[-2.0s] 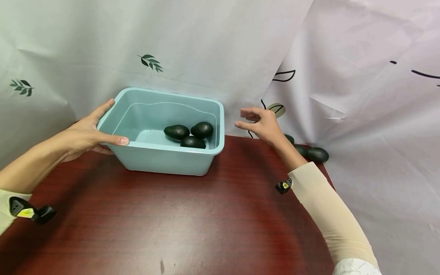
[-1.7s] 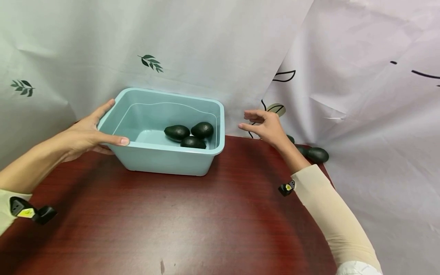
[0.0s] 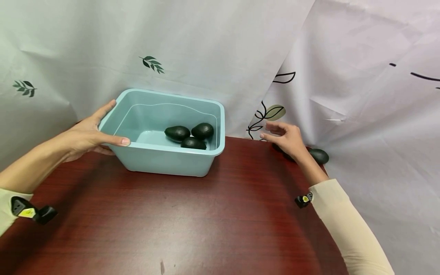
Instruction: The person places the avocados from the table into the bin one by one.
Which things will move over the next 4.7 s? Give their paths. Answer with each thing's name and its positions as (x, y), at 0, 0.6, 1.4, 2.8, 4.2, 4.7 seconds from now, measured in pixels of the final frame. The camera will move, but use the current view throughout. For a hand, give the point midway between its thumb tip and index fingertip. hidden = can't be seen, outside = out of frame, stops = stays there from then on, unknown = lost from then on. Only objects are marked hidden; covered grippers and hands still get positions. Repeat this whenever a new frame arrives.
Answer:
right hand: (262, 129) (271, 134) (282, 139) (297, 146) (296, 153) (297, 155)

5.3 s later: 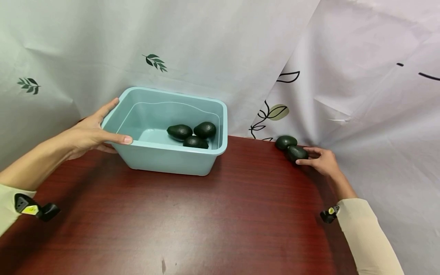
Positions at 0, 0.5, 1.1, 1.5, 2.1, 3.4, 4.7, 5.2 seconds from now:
dark green avocado: (297, 154) (296, 152) (294, 148) (293, 145) (289, 140) (276, 132) (263, 120) (257, 116)
right hand: (300, 156) (299, 154) (297, 149) (295, 147) (290, 142) (277, 133) (264, 120) (257, 117)

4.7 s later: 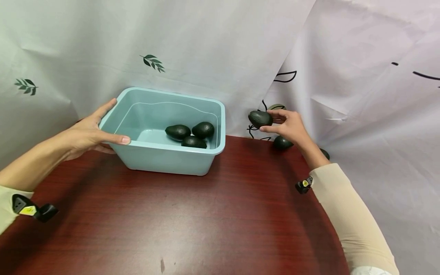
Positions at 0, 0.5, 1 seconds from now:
dark green avocado: (261, 119) (254, 115) (247, 111)
right hand: (262, 120) (255, 116) (248, 111)

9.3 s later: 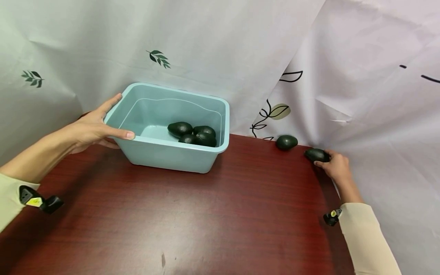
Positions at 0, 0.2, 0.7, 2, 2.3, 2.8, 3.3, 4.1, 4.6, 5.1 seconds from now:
dark green avocado: (318, 156) (317, 155) (316, 156) (309, 137) (303, 132) (292, 127) (281, 123) (269, 119) (263, 116) (256, 112)
right hand: (320, 157) (320, 157) (320, 157) (312, 137) (307, 132) (296, 127) (285, 123) (272, 120) (266, 118) (259, 113)

